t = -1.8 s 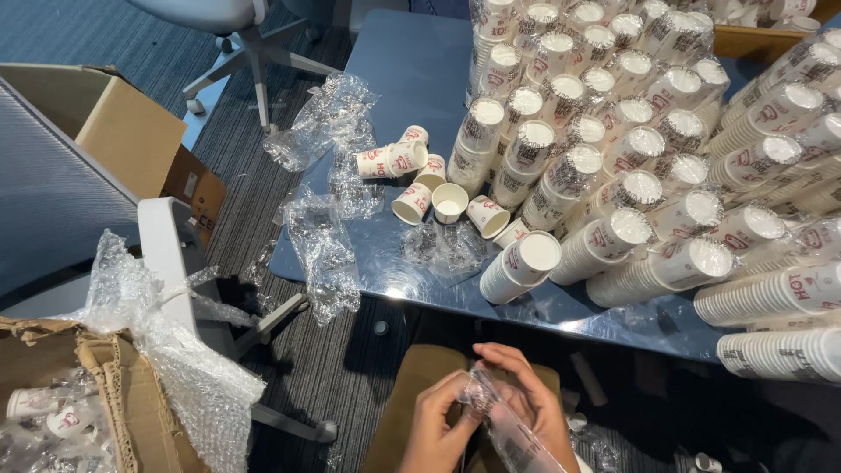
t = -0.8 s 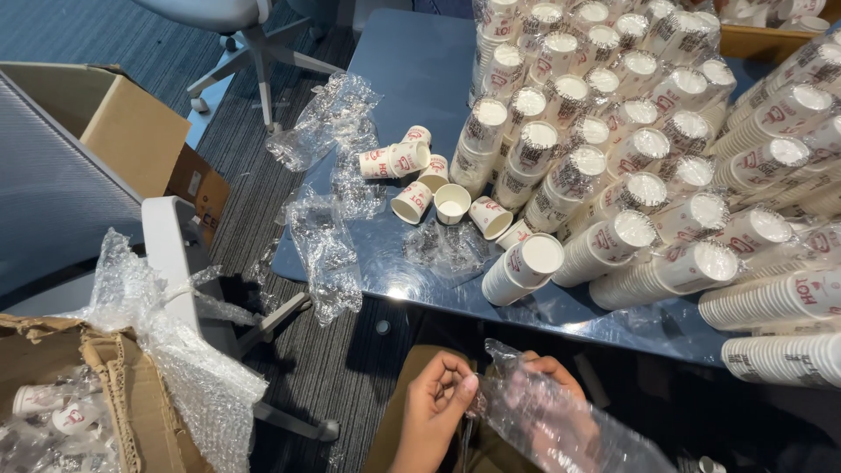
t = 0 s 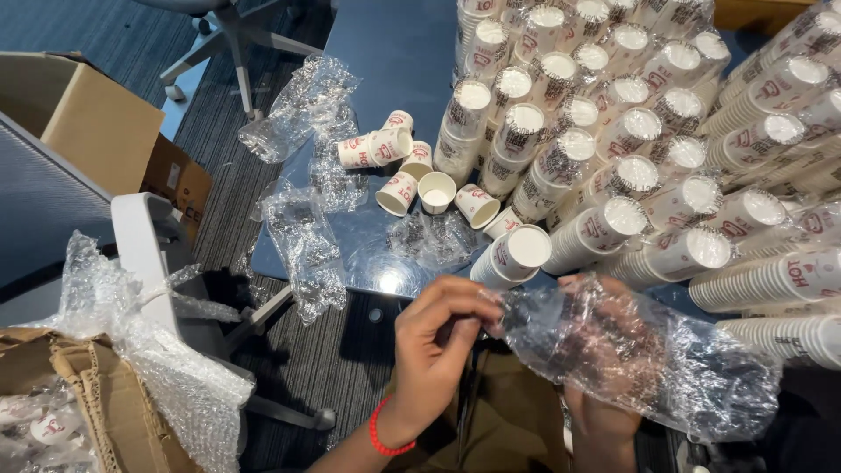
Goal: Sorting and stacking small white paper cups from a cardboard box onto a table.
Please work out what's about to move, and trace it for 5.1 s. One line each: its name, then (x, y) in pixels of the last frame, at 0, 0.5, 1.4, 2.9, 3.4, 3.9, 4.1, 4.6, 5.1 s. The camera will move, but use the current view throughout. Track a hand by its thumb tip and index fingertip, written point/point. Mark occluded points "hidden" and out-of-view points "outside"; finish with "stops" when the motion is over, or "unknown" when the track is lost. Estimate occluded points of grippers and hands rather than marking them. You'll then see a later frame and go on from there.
clear plastic sleeve: (633, 357) (597, 277) (558, 312) (501, 337) (515, 329) (476, 308) (485, 305) (499, 304) (539, 312)
tall stack of paper cups: (513, 259) (513, 259) (527, 254) (502, 340) (515, 329) (476, 303) (484, 300) (498, 297) (538, 312)
left hand: (479, 309)/(488, 316) (487, 252)/(500, 226) (493, 276)/(505, 229) (522, 419)/(487, 394) (501, 383)/(476, 392) (453, 354)/(434, 367) (473, 360)/(449, 360) (476, 362)/(477, 352) (529, 343)/(536, 294)
right hand: (598, 343)/(598, 290) (554, 272)/(571, 241) (531, 252)/(556, 211) (520, 388)/(537, 385) (512, 390)/(530, 403) (479, 402)/(483, 396) (497, 396)/(502, 384) (511, 380)/(525, 373) (519, 370)/(553, 311)

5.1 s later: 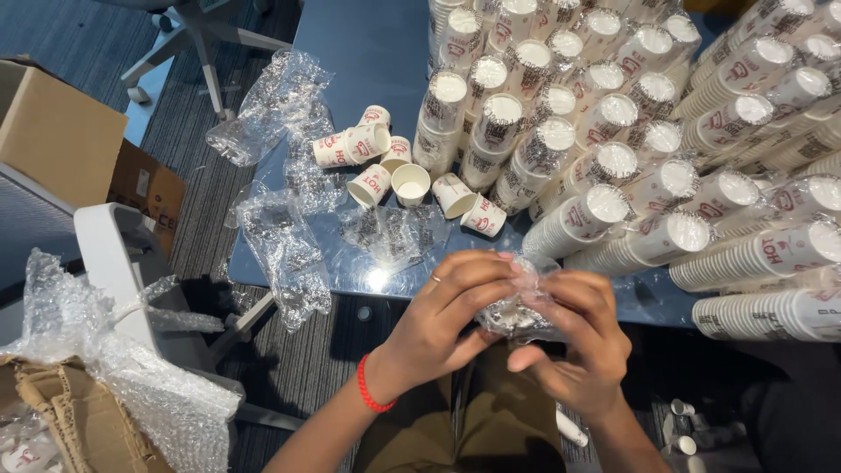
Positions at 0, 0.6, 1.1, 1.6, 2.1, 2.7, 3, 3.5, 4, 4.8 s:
clear plastic sleeve: (516, 302) (522, 270) (465, 306) (534, 270) (530, 250) (531, 209) stops
tall stack of paper cups: (516, 302) (522, 267) (465, 306) (534, 270) (530, 250) (531, 209) stops
white paper cup: (484, 217) (484, 217) (484, 217) (484, 217) (484, 217) (484, 224) (476, 222) (441, 262) (451, 256) (446, 268)
white paper cup: (453, 196) (453, 196) (453, 196) (453, 196) (453, 196) (453, 196) (453, 196) (453, 196) (437, 215) (449, 262)
left hand: (509, 334)/(513, 284) (521, 309)/(514, 280) (406, 301)/(398, 286) (463, 290)/(455, 267) (472, 256)/(484, 204) (474, 246)/(474, 205) (473, 240)/(473, 202) (447, 285)/(448, 247) (447, 289)/(438, 244) (388, 249)/(371, 219)
right hand: (500, 361)/(531, 300) (502, 316)/(521, 291) (502, 365)/(564, 322) (514, 303)/(581, 292) (511, 279)/(572, 244) (504, 239)/(565, 207) (505, 259)/(591, 240) (452, 241)/(446, 215) (433, 229)/(437, 195) (438, 274)/(466, 252)

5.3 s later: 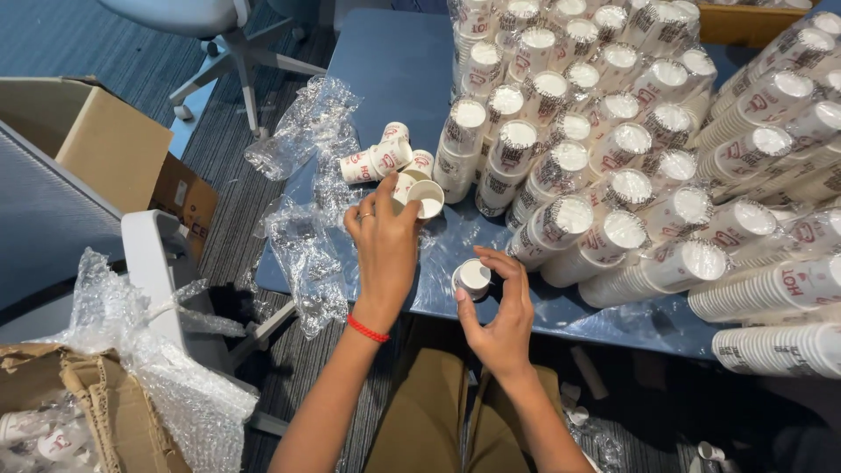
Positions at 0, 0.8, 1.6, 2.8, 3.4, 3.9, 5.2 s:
white paper cup: (398, 192) (443, 297) (485, 279) hidden hidden hidden hidden
white paper cup: (424, 200) (537, 324) (487, 274) hidden hidden (474, 262) (474, 262)
short stack of paper cups: (376, 162) (376, 162) (376, 162) (376, 162) (399, 161) (384, 302) (429, 359)
white paper cup: (394, 134) (394, 134) (394, 134) (394, 134) (408, 139) (401, 245) (466, 327)
white paper cup: (419, 166) (419, 166) (419, 166) (419, 166) (420, 184) (430, 307) (459, 394)
crumpled clear plastic wrapper: (302, 127) (302, 127) (302, 127) (288, 137) hidden hidden hidden
left hand: (414, 222)/(415, 204) (468, 306)/(448, 269) (483, 295)/(466, 242) (376, 192)/(357, 143) (405, 186)/(408, 145) (410, 311)/(386, 265) (449, 371)/(443, 340)
right hand: (461, 288)/(484, 261) (545, 361)/(567, 319) (478, 297)/(480, 252) (459, 287)/(449, 268) (454, 282)/(453, 271) (483, 323)/(488, 295) (465, 339)/(464, 307)

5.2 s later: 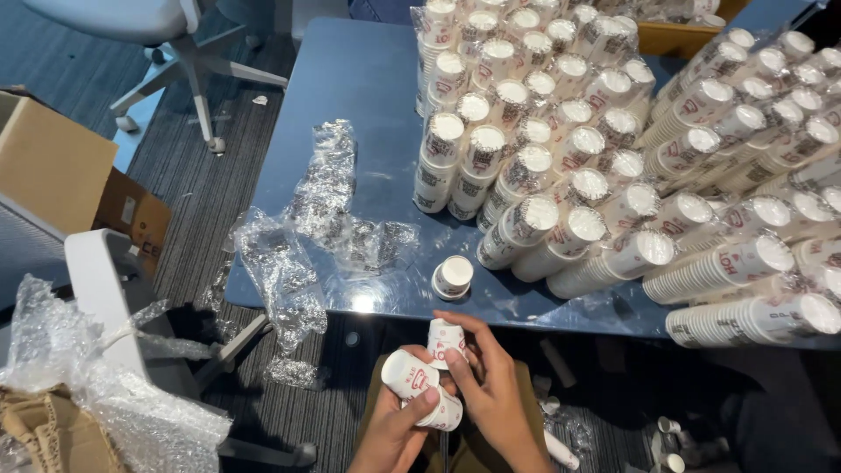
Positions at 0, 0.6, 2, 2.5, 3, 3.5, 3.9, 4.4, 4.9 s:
short stack of paper cups: (410, 376) (406, 372) (392, 352) (461, 268) (464, 276) stops
white paper cup: (447, 342) (475, 275) (446, 272) hidden hidden hidden hidden hidden hidden
white paper cup: (442, 410) (439, 396) (455, 270) hidden hidden hidden hidden hidden hidden
left hand: (430, 388)/(424, 355) (408, 374)/(425, 358) (417, 352)/(407, 330) (479, 272)/(454, 245) (480, 316)/(429, 261) (317, 453)/(307, 429) outside outside outside
right hand: (446, 354)/(444, 322) (463, 287)/(483, 272) (452, 283)/(461, 235) (441, 291)/(475, 235) (471, 337)/(509, 309) (379, 422)/(375, 415) (330, 428)/(324, 421) outside outside

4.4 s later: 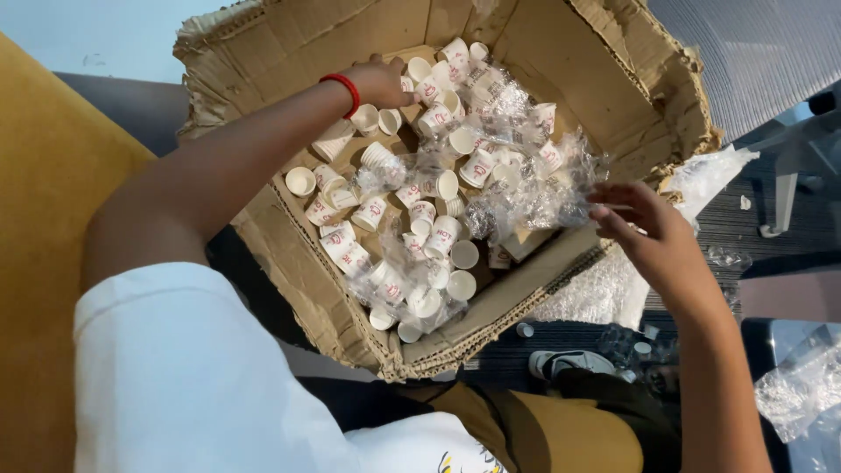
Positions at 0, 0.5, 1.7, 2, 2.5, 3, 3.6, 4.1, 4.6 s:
bunch of paper cups and plastic wrap: (414, 269) (435, 234) (434, 271) (432, 290) (443, 270) (441, 251) (498, 151) outside outside
left hand: (417, 102)/(396, 63) (447, 182)/(447, 166) (442, 254)/(446, 229) (439, 263)/(450, 271) (424, 268)/(452, 259) (440, 227)/(454, 245) (462, 149)/(454, 140) outside/(820, 266) outside
right hand: (601, 209)/(597, 192) (490, 198)/(505, 165) (487, 241)/(484, 241) (469, 268)/(465, 274) (488, 236)/(490, 233) (479, 210)/(482, 221) (517, 192)/(528, 169) (830, 342)/outside outside

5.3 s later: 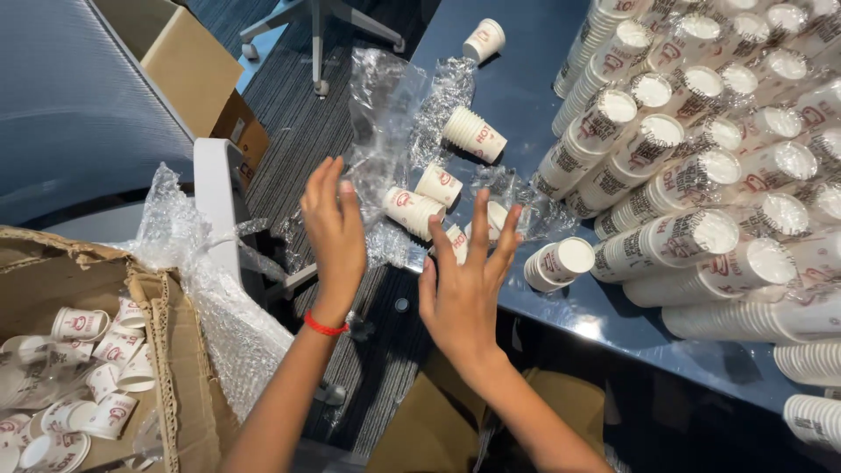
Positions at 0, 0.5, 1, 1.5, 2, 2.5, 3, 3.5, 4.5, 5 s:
short stack of paper cups: (414, 212) (414, 212) (414, 212) (414, 212) (469, 211) (473, 236) (551, 245) (596, 247) (604, 246) (604, 246)
white paper cup: (490, 219) (490, 219) (490, 219) (490, 219) (499, 234) (607, 322) (604, 257) hidden hidden hidden
white paper cup: (453, 244) (453, 244) (453, 244) (453, 244) (453, 244) (453, 244) (453, 244) (453, 244) (527, 327) (566, 262)
left hand: (342, 180)/(342, 161) (410, 184)/(379, 132) (356, 198)/(339, 173) (439, 242)/(463, 201) (457, 232)/(475, 191) (478, 258)/(443, 205) (559, 267)/(543, 191) (585, 289)/(593, 216) (527, 349)/(543, 297) (612, 272)/(573, 226)
right hand: (431, 264)/(432, 220) (442, 271)/(435, 228) (445, 271)/(445, 237) (456, 274)/(460, 249) (471, 279)/(476, 258) (586, 337)/(622, 333) (572, 269)/(651, 213) (554, 292)/(631, 262) (527, 329)/(527, 308) (587, 346)/(582, 319)

